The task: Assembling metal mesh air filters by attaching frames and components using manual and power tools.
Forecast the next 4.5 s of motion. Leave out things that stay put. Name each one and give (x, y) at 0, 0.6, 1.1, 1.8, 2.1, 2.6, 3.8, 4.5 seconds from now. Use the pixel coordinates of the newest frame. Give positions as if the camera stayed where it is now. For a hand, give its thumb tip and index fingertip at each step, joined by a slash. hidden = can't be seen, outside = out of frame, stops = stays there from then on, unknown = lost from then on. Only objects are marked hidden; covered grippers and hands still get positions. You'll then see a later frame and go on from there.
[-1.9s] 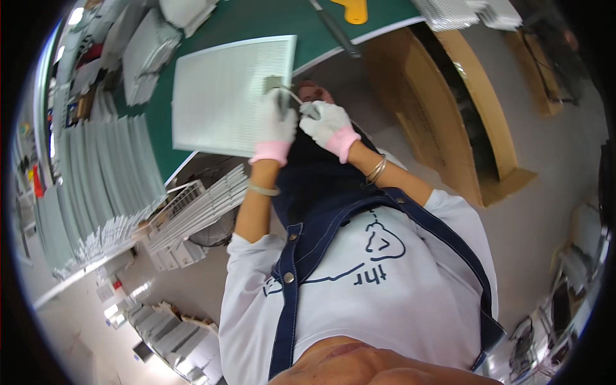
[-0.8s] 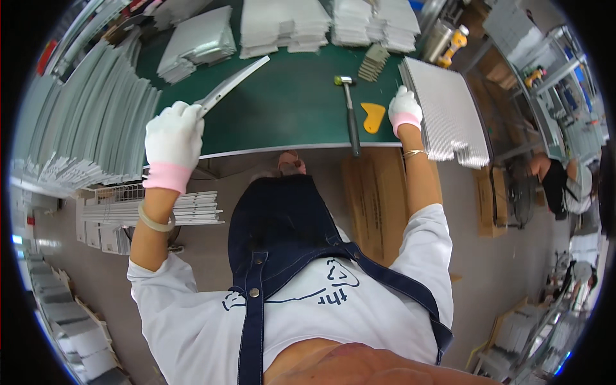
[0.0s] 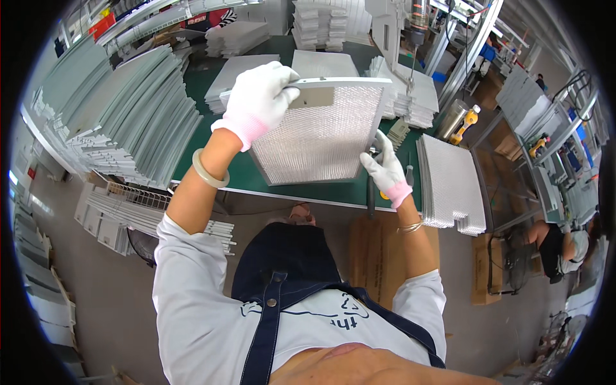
framed metal mesh filter: (313, 130) (348, 158) (388, 127) (370, 168) (371, 170) (371, 171) (369, 164) (388, 135)
left hand: (289, 89)/(290, 78) (324, 78)/(328, 82) (364, 82)/(360, 60) (345, 170)/(336, 157) (347, 171)/(340, 163) (348, 173)/(341, 164) (347, 161)/(343, 153) (375, 94)/(364, 83)
right hand: (361, 158)/(376, 133) (377, 195)/(387, 144) (430, 144)/(434, 128) (404, 187)/(405, 173) (405, 184)/(407, 174) (405, 181)/(407, 174) (407, 178)/(408, 169) (482, 105)/(486, 94)

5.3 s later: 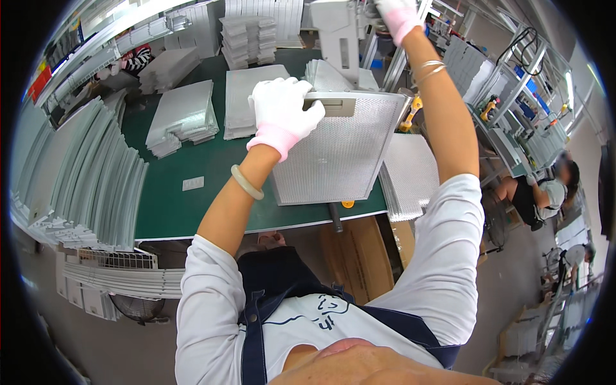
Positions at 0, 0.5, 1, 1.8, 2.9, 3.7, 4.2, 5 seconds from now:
framed metal mesh filter: (332, 147) (334, 148) (331, 148) (332, 148) (332, 151) (205, 129) (60, 148) (61, 155)
electric screwdriver with screw feeder: (348, 29) (310, 32) (300, 35) (311, 31) (311, 32) (315, 15) stops
left hand: (314, 105)/(305, 97) (319, 102)/(310, 96) (315, 103)/(305, 98) (316, 104)/(307, 99) (318, 105)/(318, 95) (134, 139)/(127, 132) (27, 194)/(32, 196) (147, 178)/(142, 170)
right hand: outside outside outside outside outside (388, 108)/(388, 95) (323, 182)/(324, 175) (213, 147)/(219, 129)

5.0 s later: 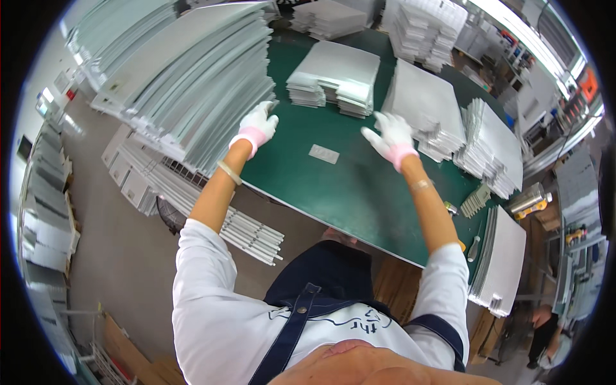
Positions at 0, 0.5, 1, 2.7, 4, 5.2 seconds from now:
notched metal mesh sheet: (336, 67) (336, 67) (333, 58) (385, 197) stops
notched metal mesh sheet: (426, 101) (426, 101) (426, 101) (426, 101) (426, 101) (441, 75)
left hand: (273, 118)/(269, 105) (278, 79)/(283, 72) (299, 53)/(296, 47) (352, 227)/(355, 202) (369, 161)/(366, 145) (399, 82)/(399, 79)
right hand: (365, 131)/(378, 115) (340, 95)/(354, 92) (349, 91)/(356, 86) (408, 234)/(420, 227) (453, 209)/(461, 202) (466, 114)/(473, 112)

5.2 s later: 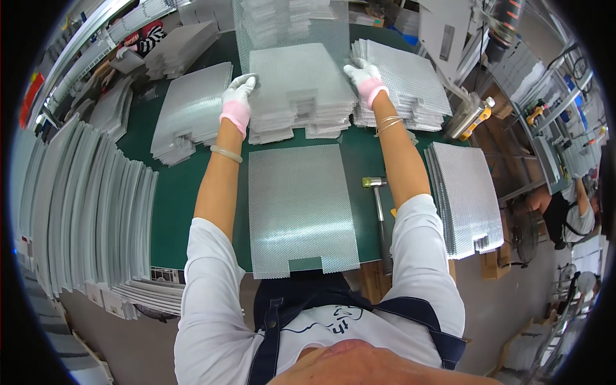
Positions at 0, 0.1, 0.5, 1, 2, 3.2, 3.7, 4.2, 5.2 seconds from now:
notched metal mesh sheet: (294, 43) (296, 41) (301, 46) (294, 197) (299, 228) (305, 214) (321, 208) stops
notched metal mesh sheet: (409, 79) (409, 79) (409, 79) (409, 79) (409, 79) (409, 79) (409, 79) (407, 77) (413, 61)
left hand: (252, 79)/(252, 75) (254, 76)/(254, 71) (252, 63)/(253, 59) (231, 207)/(224, 192) (264, 238)/(246, 219) (262, 239)/(253, 221) (259, 236)/(250, 229) (263, 229)/(256, 198) (378, 78)/(362, 67)
right hand: (345, 66)/(355, 59) (353, 61)/(356, 57) (355, 60)/(361, 49) (354, 201)/(359, 175) (352, 225)/(358, 207) (350, 226)/(368, 199) (429, 108)/(447, 103) (440, 79)/(446, 72) (443, 88)/(447, 80)

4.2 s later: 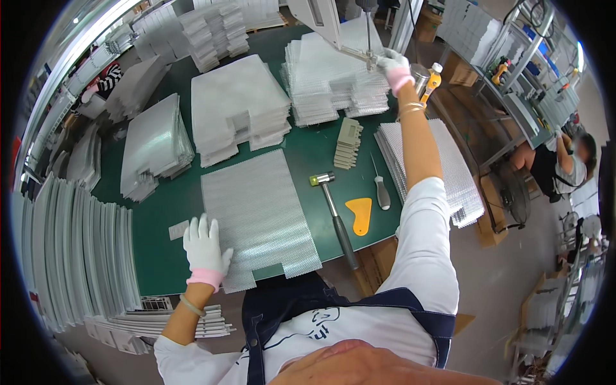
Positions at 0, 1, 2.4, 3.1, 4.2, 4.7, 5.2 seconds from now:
notched metal mesh sheet: (339, 65) (341, 48) (254, 224) stops
left hand: (225, 248)/(211, 220) (308, 75)/(292, 68) (216, 264)/(204, 248) (228, 259)/(213, 244) (230, 263)/(214, 247) (230, 265)/(215, 248) (233, 260)/(222, 255)
right hand: (375, 59)/(382, 50) (382, 67)/(385, 58) (312, 232)/(315, 214) (309, 228)/(311, 213) (310, 229)/(314, 214) (309, 232)/(317, 215) (300, 171)/(301, 163)

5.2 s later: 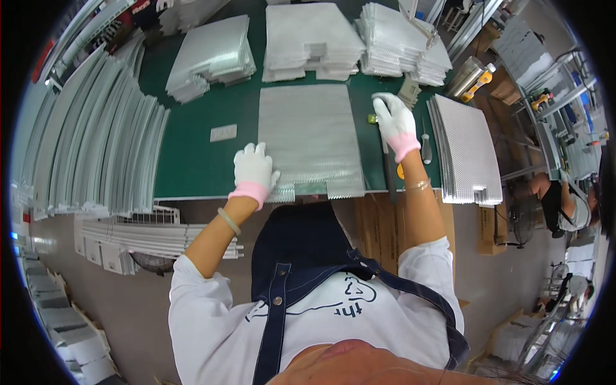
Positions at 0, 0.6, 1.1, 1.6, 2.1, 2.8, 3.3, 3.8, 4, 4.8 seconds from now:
notched metal mesh sheet: (310, 35) (310, 35) (312, 18) (318, 12) (322, 4) (315, 14) (315, 11) (302, 2) (268, 13) (218, 65)
left hand: (274, 173)/(265, 166) (277, 53)/(264, 41) (293, 15)/(277, 13) (271, 27)/(271, 20) (263, 14)/(260, 10) (263, 15)/(264, 8) (271, 12)/(272, 5) (248, 2)/outside (205, 26)/(210, 18) (170, 118)/(173, 107)
right hand: (373, 103)/(372, 98) (337, 46)/(353, 46) (342, 46)/(353, 48) (366, 28)/(378, 23) (358, 23)/(364, 20) (372, 44)/(359, 55) (362, 53)/(356, 55) (357, 57)/(353, 57) (356, 43)/(354, 39) (362, 43)/(369, 43)

